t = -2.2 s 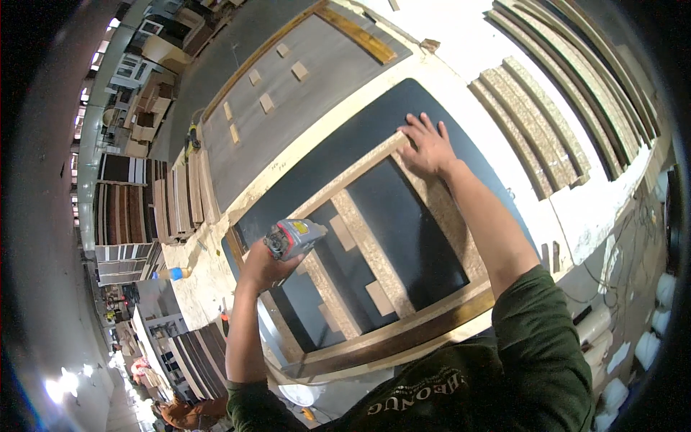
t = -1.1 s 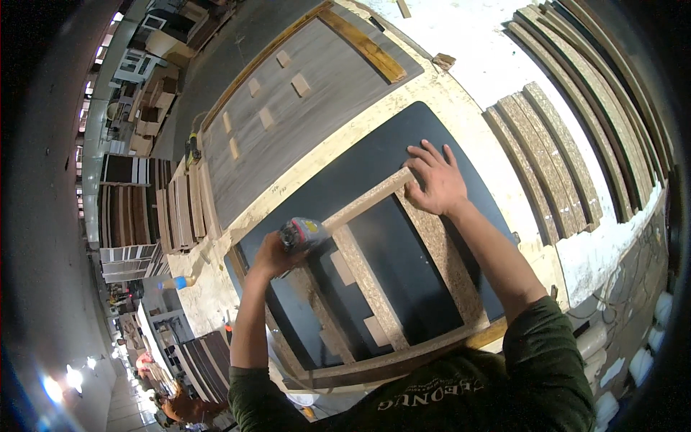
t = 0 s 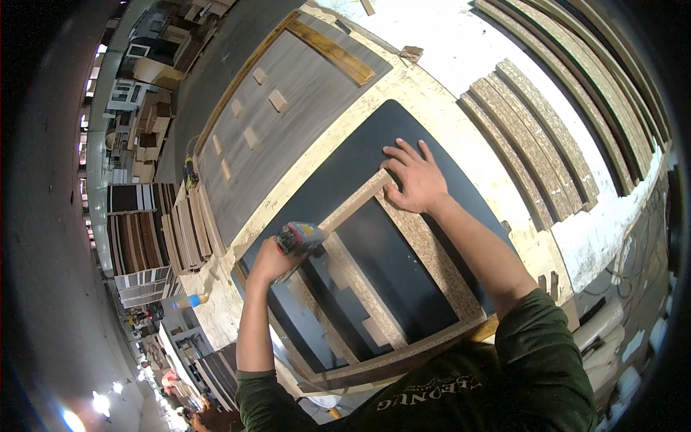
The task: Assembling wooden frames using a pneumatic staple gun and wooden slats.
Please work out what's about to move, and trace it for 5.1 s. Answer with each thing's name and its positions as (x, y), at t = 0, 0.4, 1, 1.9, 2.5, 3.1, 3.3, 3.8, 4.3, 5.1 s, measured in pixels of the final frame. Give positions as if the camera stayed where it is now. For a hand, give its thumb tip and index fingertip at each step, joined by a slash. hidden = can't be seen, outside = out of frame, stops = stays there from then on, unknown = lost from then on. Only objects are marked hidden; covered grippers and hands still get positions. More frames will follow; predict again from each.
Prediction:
grey pneumatic staple gun: (299, 241) (293, 242) (334, 194) (347, 191) (332, 202) (326, 338) (428, 333) (455, 336) (364, 371) (337, 371)
left hand: (302, 258)/(298, 239) (298, 260)/(293, 241) (341, 213)/(331, 196) (352, 211)/(343, 194) (341, 224)/(329, 205) (343, 385)/(337, 362) (381, 377)/(363, 357) (430, 348)/(411, 336) (364, 393)/(342, 380) (330, 379)/(320, 377)

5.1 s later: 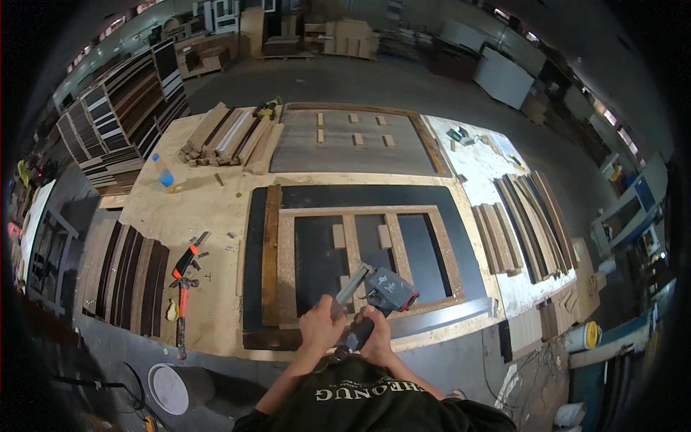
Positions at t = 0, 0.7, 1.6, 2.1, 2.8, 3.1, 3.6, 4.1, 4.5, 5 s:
grey pneumatic staple gun: (374, 294) (391, 312) (393, 309) (398, 299) (386, 295) (391, 300) (353, 306) stops
orange and black utility knife: (188, 256) (188, 256) (188, 256) (190, 252) (169, 273) stops
short strip of metal staples: hidden hidden (195, 263) (195, 263) (195, 263) (204, 261) (305, 273) hidden hidden hidden
left hand: (343, 311)/(329, 308) (347, 361)/(349, 337) (272, 303)/(275, 298) (205, 263)/(192, 258) (190, 268)/(184, 259) (211, 262)/(204, 256) (305, 285)/(306, 272) (341, 310)/(346, 302) (341, 313)/(344, 304) (331, 299)/(335, 281)
right hand: (370, 308)/(365, 314) (409, 306)/(379, 303) (421, 292)/(392, 304) (424, 283)/(395, 298) (415, 275)/(385, 289) (421, 282)/(387, 296) (383, 290)/(345, 296) (379, 295)/(346, 293) (379, 292)/(343, 293) (384, 291)/(344, 291)

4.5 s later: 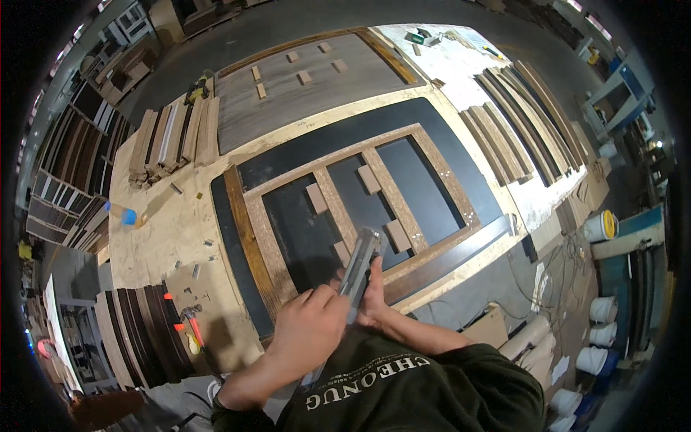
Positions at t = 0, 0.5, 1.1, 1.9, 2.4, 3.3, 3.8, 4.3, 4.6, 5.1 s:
grey pneumatic staple gun: (357, 274) (359, 278) (376, 272) (375, 277) (393, 254) (398, 254) (378, 277) (370, 272) (355, 265) (332, 269)
short strip of metal staples: (195, 271) (195, 271) (203, 269) (213, 266) hidden hidden hidden hidden hidden hidden
left hand: (342, 312)/(342, 300) (324, 308)/(320, 284) (189, 258)/(190, 254) (214, 272)/(212, 267) (361, 293)/(361, 283) (369, 308)/(366, 290) (330, 375)/(328, 335) (299, 346)/(304, 314) (293, 335)/(302, 304) (281, 312)/(281, 280)
right hand: (382, 255)/(342, 268) (388, 250)/(343, 265) (406, 244)/(371, 265) (406, 248)/(366, 263) (404, 254)/(370, 251) (419, 246)/(372, 243) (409, 248)/(374, 265) (397, 244)/(372, 263) (364, 258)/(355, 271) (327, 278)/(332, 283)

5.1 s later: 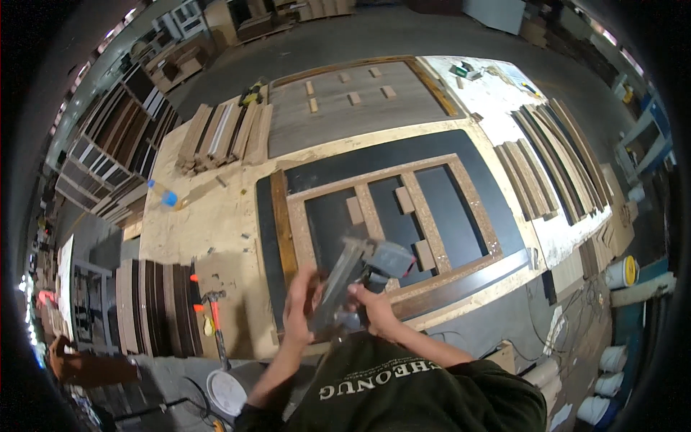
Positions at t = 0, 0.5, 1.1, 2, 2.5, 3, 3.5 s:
grey pneumatic staple gun: (362, 274) (319, 294) (240, 308) (246, 316) stops
wooden slat frame: (394, 228) (394, 228) (394, 228) (391, 224) (395, 193) (377, 215) (376, 252)
left hand: (309, 304)/(313, 277) (300, 317)/(299, 313) (235, 328)/(229, 328) (333, 285)/(302, 267) (293, 258)/(264, 251) (262, 271)/(244, 259) (223, 301)/(243, 265)
right hand: (355, 284)/(358, 289) (323, 328)/(324, 314) (391, 269)/(400, 245) (439, 223)/(445, 210) (446, 210)/(462, 184) (437, 209)/(453, 192) (455, 210)/(465, 213)

